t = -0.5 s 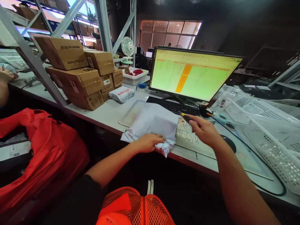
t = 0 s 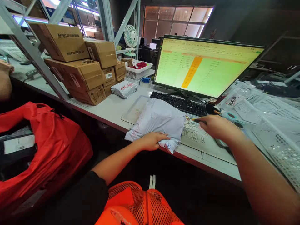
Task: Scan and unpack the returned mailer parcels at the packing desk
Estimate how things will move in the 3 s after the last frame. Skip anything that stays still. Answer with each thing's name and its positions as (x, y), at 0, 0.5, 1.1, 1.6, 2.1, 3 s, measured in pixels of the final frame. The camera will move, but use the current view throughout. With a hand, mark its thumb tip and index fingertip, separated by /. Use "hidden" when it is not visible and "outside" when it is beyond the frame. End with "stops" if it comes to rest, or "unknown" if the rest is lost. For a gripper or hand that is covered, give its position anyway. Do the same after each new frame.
white plastic mailer bag: (158, 124) (158, 126) (155, 128) (157, 128) (157, 128) (150, 128)
black and yellow utility knife: (201, 121) (190, 122) (204, 137) stops
left hand: (158, 143)/(170, 138) (160, 113)/(161, 107) (157, 112)/(156, 111) (168, 117)/(168, 108) (167, 112)/(168, 111) (131, 92)/(133, 90)
right hand: (198, 122)/(194, 121) (182, 119)/(178, 114) (159, 128)/(158, 127) (162, 126)/(164, 120) (165, 122)/(168, 116) (172, 143)/(175, 148)

